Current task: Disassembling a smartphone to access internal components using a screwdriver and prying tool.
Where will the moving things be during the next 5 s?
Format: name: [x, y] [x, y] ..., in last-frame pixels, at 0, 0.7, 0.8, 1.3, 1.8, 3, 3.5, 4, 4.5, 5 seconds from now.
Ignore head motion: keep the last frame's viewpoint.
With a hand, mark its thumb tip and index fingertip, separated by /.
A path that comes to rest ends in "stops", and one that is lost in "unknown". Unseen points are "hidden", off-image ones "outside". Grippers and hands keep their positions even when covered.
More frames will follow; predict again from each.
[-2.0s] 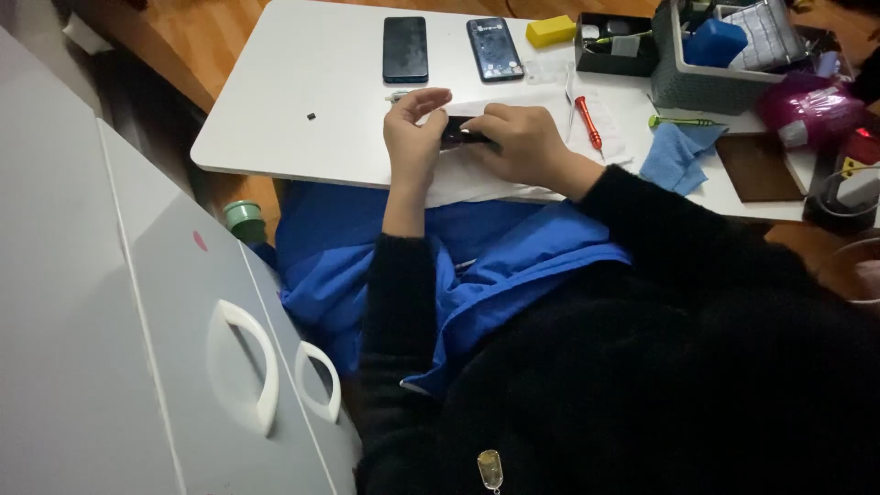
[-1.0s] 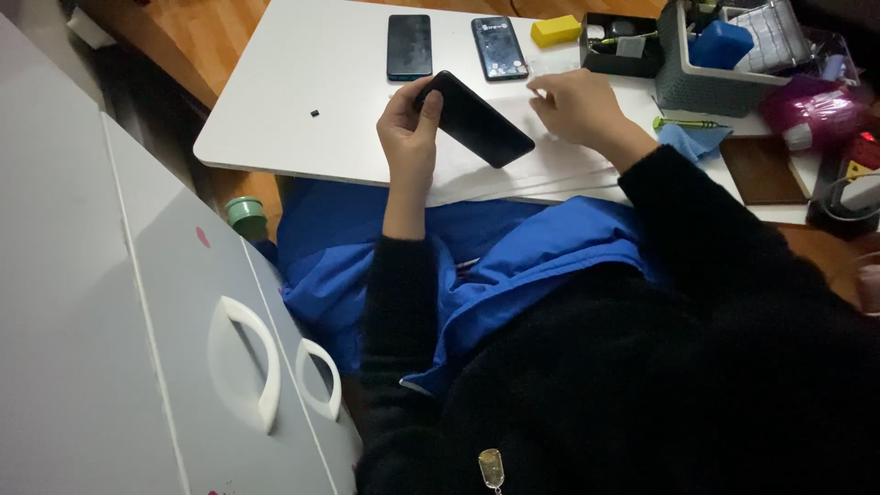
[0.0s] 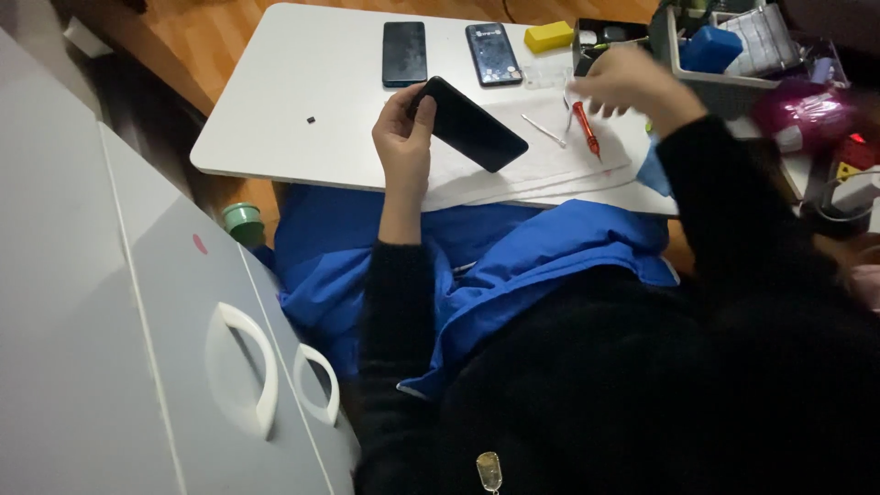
long metal tweezers: [568, 117] [604, 55] [619, 21] [540, 16] [540, 23] [537, 41] [536, 26] [534, 24] [533, 37] [564, 10]
left hand: [431, 101]/[427, 86] [430, 102]/[428, 86] [429, 100]/[428, 86] [428, 99]/[428, 84] [429, 102]/[429, 85] [433, 102]/[429, 86] [432, 103]/[428, 86] [429, 99]/[425, 80] [426, 96]/[422, 77] [418, 92]/[414, 72]
right hand: [569, 89]/[584, 101] [600, 74]/[599, 81] [595, 53]/[596, 50] [481, 59]/[489, 50] [491, 61]/[497, 51] [479, 71]/[485, 65] [477, 66]/[481, 59] [464, 64]/[475, 75] [467, 61]/[474, 75] [492, 30]/[488, 54]

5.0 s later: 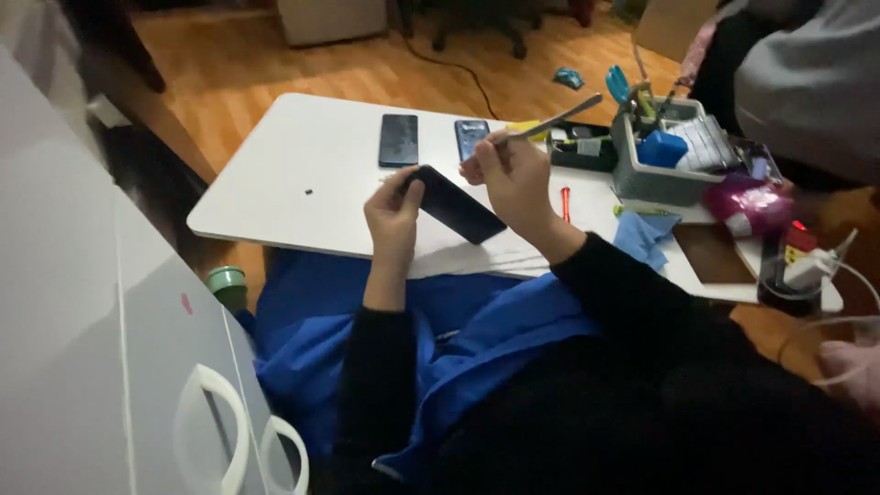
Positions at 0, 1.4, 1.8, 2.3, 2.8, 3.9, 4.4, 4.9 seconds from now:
long metal tweezers: [538, 128] [521, 147] [520, 154] [513, 144] [509, 159] [520, 160] stops
right hand: [481, 139]/[479, 155] [468, 159]/[468, 170] [465, 166]/[465, 174] [459, 163]/[464, 174] [452, 170]/[456, 179] [463, 171]/[464, 176] stops

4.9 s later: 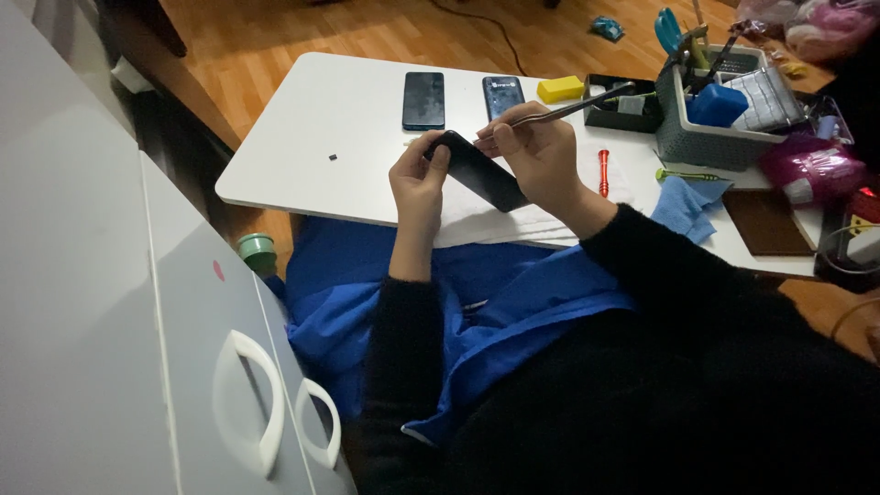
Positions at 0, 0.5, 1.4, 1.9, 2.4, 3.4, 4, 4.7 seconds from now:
long metal tweezers: [558, 111] [539, 106] [557, 100] [609, 128] [596, 137] hidden hidden [625, 167]
small SIM card tray: hidden hidden hidden hidden hidden [495, 73] [574, 123] [568, 148]
right hand: [495, 127]/[493, 130] [474, 124]/[490, 130] [553, 122]/[555, 133] [621, 159]/[630, 156] [602, 138]/[616, 144] [524, 66]/[512, 68] [581, 118]/[590, 129] [587, 156]/[606, 153]

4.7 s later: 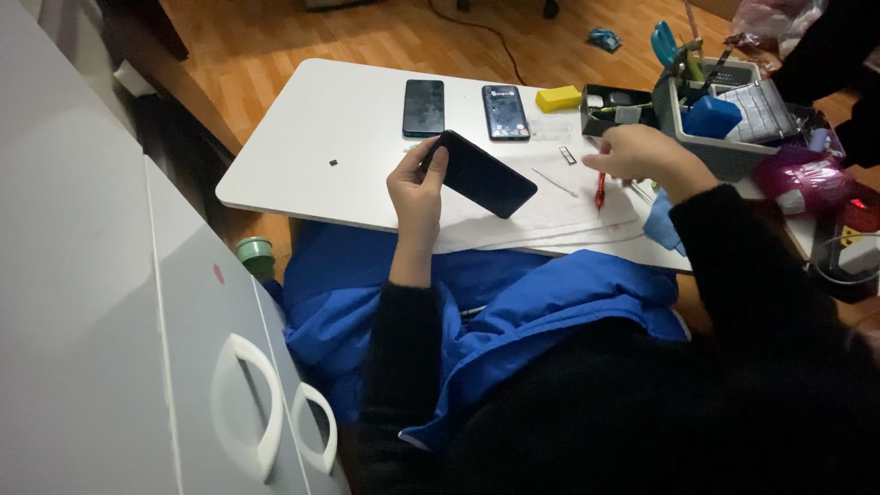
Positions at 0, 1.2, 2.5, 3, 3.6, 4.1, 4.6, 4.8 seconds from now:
black smartphone: [480, 175] [480, 178] [481, 184] [481, 187] [479, 182] [450, 178] [451, 161] [477, 167]
thin metal prying tool: [555, 183] [510, 155] [498, 154] [505, 152] [528, 145] [533, 144] hidden hidden
left hand: [444, 146]/[444, 135] [449, 144]/[453, 132] [448, 152]/[454, 135] [451, 154]/[454, 140] [450, 147]/[453, 123] [432, 146]/[417, 126] [378, 141]/[422, 128] [421, 145]/[461, 151]
right hand: [585, 164]/[604, 161] [535, 161]/[509, 159] [509, 132]/[501, 144] [506, 137]/[502, 151] [533, 131]/[519, 146] [520, 142]/[528, 176] [487, 180]/[482, 170] [523, 144]/[517, 134]

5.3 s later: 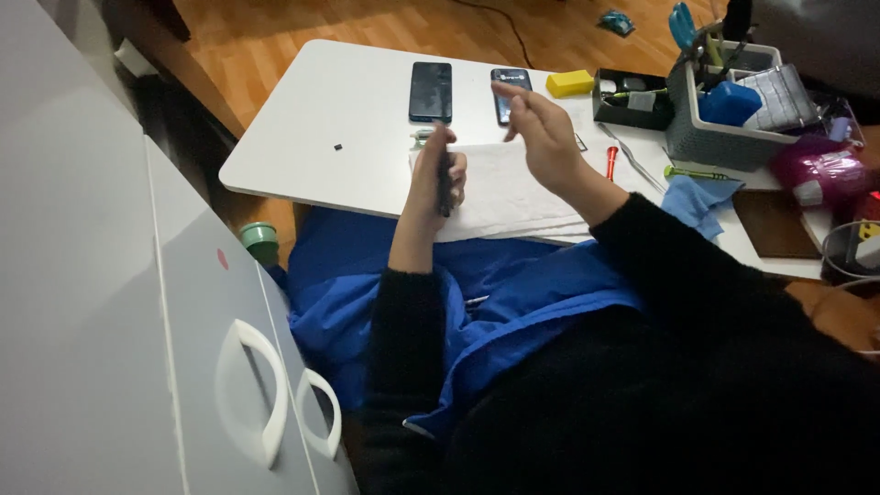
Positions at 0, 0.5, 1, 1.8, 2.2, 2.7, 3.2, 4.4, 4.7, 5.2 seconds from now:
black smartphone: [444, 172] [433, 150] [433, 150] [425, 153] [424, 153] [426, 154] [434, 152] [406, 156] stops
thin metal prying tool: hidden [490, 140] [488, 146] [492, 153] [488, 148] [476, 127] [469, 92] [475, 170] [483, 179] [482, 188]
left hand: [438, 126]/[454, 143] [408, 124]/[429, 138] [406, 127]/[423, 138] [408, 136]/[414, 141] [414, 145]/[414, 145] [413, 147]/[417, 145] [425, 137]/[425, 142] [372, 143]/[400, 149] [377, 137]/[402, 150] [373, 137]/[408, 143]
right hand: [515, 100]/[493, 84] [467, 131]/[450, 149] [465, 138]/[452, 156] [467, 153]/[457, 165] [462, 142]/[454, 152] [450, 121]/[441, 131] [445, 90]/[439, 99] [444, 166]/[443, 180] [453, 175]/[452, 190] [452, 189]/[450, 201]

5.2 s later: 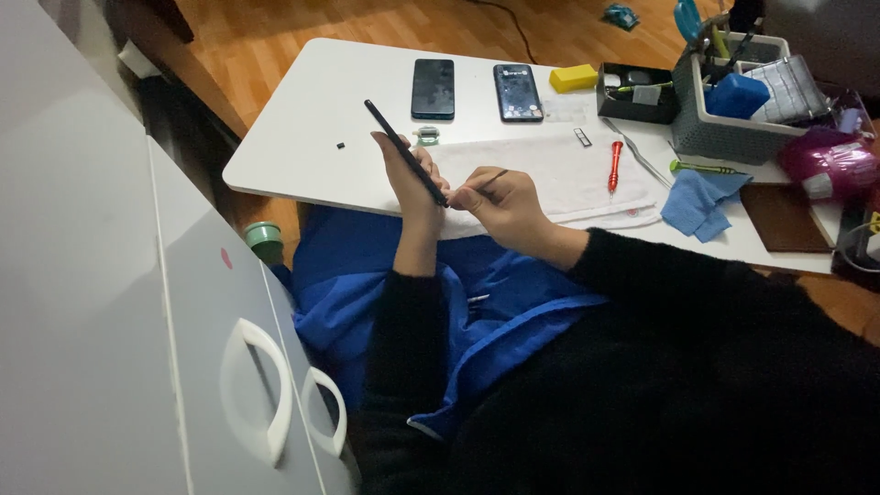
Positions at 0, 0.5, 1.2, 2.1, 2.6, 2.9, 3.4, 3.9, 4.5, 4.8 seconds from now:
black smartphone: [406, 154] [410, 157] [413, 160] [415, 161] [430, 163] [433, 163] [436, 164] [440, 167] stops
left hand: [374, 135]/[410, 140] [376, 136]/[412, 141] [374, 144]/[417, 139] [380, 142]/[420, 139] [403, 142]/[427, 142] [409, 147]/[430, 142] [413, 148]/[437, 141] [418, 150]/[447, 144] stops
right hand: [454, 185]/[452, 198] [456, 176]/[451, 195] [455, 215]/[450, 200] [449, 210]/[448, 202] [451, 201]/[452, 195] [453, 192]/[453, 185] [449, 186]/[447, 174] [453, 189]/[455, 184] [454, 183]/[456, 183] [453, 180]/[456, 178]

